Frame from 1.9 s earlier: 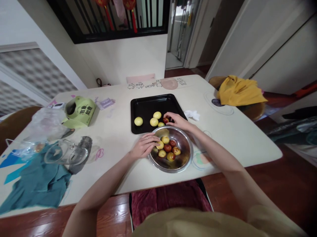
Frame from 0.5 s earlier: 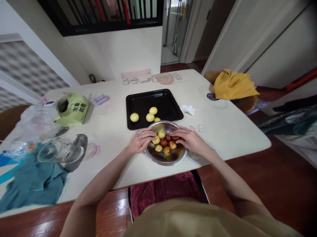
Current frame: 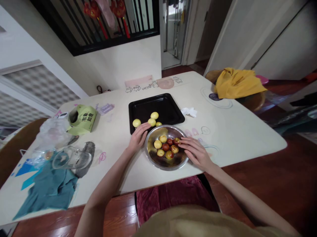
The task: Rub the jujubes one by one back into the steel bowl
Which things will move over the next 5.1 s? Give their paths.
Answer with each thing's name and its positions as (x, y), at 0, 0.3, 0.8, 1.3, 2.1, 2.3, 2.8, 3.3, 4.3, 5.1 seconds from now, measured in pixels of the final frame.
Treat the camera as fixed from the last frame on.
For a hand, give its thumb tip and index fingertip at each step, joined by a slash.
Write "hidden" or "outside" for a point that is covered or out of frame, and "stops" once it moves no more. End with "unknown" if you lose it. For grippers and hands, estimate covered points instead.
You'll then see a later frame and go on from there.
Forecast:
large yellow fruit: (152, 122) (152, 122) (152, 122) (152, 122) (152, 122) (152, 122) (152, 122) (152, 122) (149, 124) (165, 140)
green-yellow jujube: (158, 124) (158, 124) (158, 127) (157, 130) (154, 150) (155, 150) stops
left hand: (146, 133)/(152, 127) (157, 126)/(160, 121) (160, 125)/(165, 125) (158, 134)/(163, 129) (155, 150)/(156, 151) (155, 148)/(156, 151) (157, 139)/(158, 139) (149, 127)/(156, 121) (151, 126)/(151, 120) (167, 146)/(171, 135)

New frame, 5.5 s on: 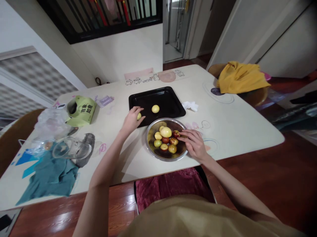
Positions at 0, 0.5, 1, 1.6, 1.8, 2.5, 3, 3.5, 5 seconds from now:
large yellow fruit: (138, 116) (139, 117) (157, 123) (174, 141) stops
large yellow fruit: (156, 109) (156, 109) (156, 109) (156, 109) (156, 109) (156, 109) (156, 110) (153, 111) (163, 141)
left hand: (144, 116)/(144, 110) (141, 120)/(142, 112) (161, 129)/(163, 118) (177, 150)/(183, 138) (178, 151)/(182, 136) (161, 115)/(164, 109) (154, 115)/(159, 109) (154, 115)/(155, 109) (162, 152)/(165, 138)

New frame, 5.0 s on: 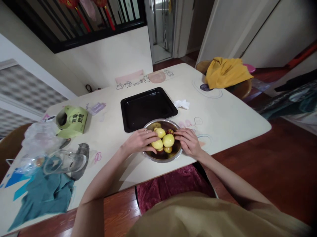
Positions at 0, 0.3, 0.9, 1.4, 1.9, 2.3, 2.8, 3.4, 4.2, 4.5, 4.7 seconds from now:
steel bowl: (163, 140) (163, 140) (163, 140) (163, 140) (163, 140) (163, 140) (163, 140) (164, 139) (155, 114) (149, 107) (146, 106)
large yellow fruit: (160, 133) (160, 133) (160, 133) (160, 133) (160, 133) (160, 133) (160, 133) (161, 132) (152, 108) (144, 104) (142, 104)
large yellow fruit: (168, 140) (168, 140) (168, 140) (168, 140) (168, 140) (168, 140) (168, 140) (170, 139) (159, 112) (149, 107) (145, 108)
large yellow fruit: (157, 143) (156, 148) (156, 148) (156, 148) (159, 145) (159, 145) (159, 145) (160, 144) (149, 122) (142, 116) (141, 115)
yellow jujube: (152, 138) (152, 138) (152, 138) (152, 138) hidden hidden hidden hidden (148, 114) (143, 108) (143, 108)
spotted yellow jujube: (168, 149) (168, 149) (168, 149) (168, 149) (168, 149) (168, 149) (168, 149) (170, 149) (161, 122) (153, 114) (152, 111)
left hand: (158, 154)/(159, 139) (153, 147)/(153, 135) (150, 150)/(151, 150) (151, 157)/(155, 154) (151, 150)/(159, 142) (151, 150)/(159, 142) (150, 149)/(157, 139) (150, 149)/(154, 135) (141, 134)/(137, 121) (138, 129)/(134, 117) (140, 130)/(137, 118)
right hand: (180, 142)/(173, 140) (180, 141)/(173, 140) (180, 142)/(173, 140) (180, 141)/(173, 140) (180, 141)/(173, 140) (180, 141)/(173, 140) (181, 140)/(174, 138) (177, 134)/(176, 130) (167, 113)/(167, 113) (158, 105)/(157, 105) (156, 102)/(154, 102)

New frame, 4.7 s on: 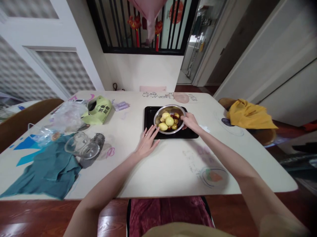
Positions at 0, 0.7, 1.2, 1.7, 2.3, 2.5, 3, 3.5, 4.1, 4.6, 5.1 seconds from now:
steel bowl: (170, 119) (172, 117) (181, 118) (194, 127) (178, 158) stops
large yellow fruit: (166, 116) (157, 122) stops
large yellow fruit: (169, 121) (158, 132) stops
large yellow fruit: (163, 126) (151, 126) (156, 128) stops
mottled yellow-brown jujube: hidden (172, 115) hidden hidden (176, 121) stops
yellow jujube: hidden (165, 115) (167, 123) (170, 121) stops
red jujube: hidden (169, 119) (173, 124) (174, 125) stops
mottled red-yellow jujube: hidden (174, 121) (175, 128) (176, 129) (178, 131) (178, 131) (178, 132) (181, 128) (175, 149) (175, 148) (175, 146)
spotted yellow jujube: (174, 126) (175, 127) (172, 133) stops
left hand: (159, 140)/(159, 127) (160, 143)/(163, 132) (160, 143)/(163, 132) (160, 142)/(161, 128) (161, 155)/(172, 148) (162, 156)/(173, 149) (161, 156)/(172, 148) (162, 155)/(171, 149) stops
right hand: (180, 119)/(178, 119) (181, 111)/(179, 109) (190, 111)/(187, 108) (205, 120)/(200, 117) (179, 137)/(177, 139) (180, 130)/(175, 130) (178, 135)/(173, 133) (180, 133)/(174, 127) (174, 154)/(171, 154) (173, 147)/(171, 151) (179, 130)/(172, 125)

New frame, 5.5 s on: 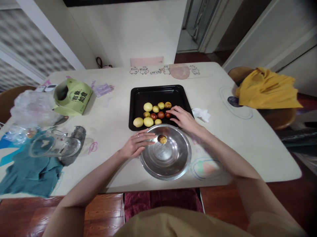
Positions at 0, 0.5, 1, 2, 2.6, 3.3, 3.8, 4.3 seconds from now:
mottled yellow-brown jujube: (168, 105) (168, 105) (168, 105) (168, 105) (168, 109) (169, 121) (169, 149) (169, 148)
red jujube: (168, 115) (171, 116) (159, 141) (157, 147) stops
right hand: (171, 118)/(165, 113) (170, 119)/(167, 115) (160, 145)/(151, 141) (171, 113)/(166, 103) (169, 114)/(165, 106) (168, 125)/(162, 120) (172, 146)/(164, 150) (167, 122)/(163, 123)

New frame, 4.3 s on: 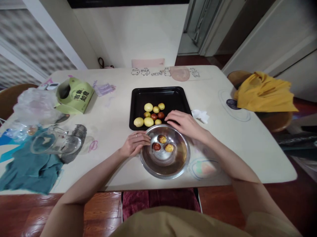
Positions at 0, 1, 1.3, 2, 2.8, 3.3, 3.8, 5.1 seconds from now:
yellow jujube: (161, 106) (161, 106) (161, 106) (161, 106) (161, 106) (163, 106) (164, 107) (171, 144)
red jujube: (161, 115) (164, 119) (166, 117) (155, 141) stops
left hand: (142, 146)/(153, 146) (142, 145)/(152, 146) (143, 146)/(152, 146) (142, 146)/(151, 146) (144, 128)/(151, 124) (163, 110)/(167, 108) (164, 111)/(168, 106) (165, 126)/(166, 126)
right hand: (167, 122)/(163, 123) (165, 123)/(161, 118) (166, 120)/(163, 116) (156, 139)/(155, 141) (179, 133)/(174, 135) (181, 136)/(175, 139) (181, 137)/(175, 141) (185, 140)/(178, 144)

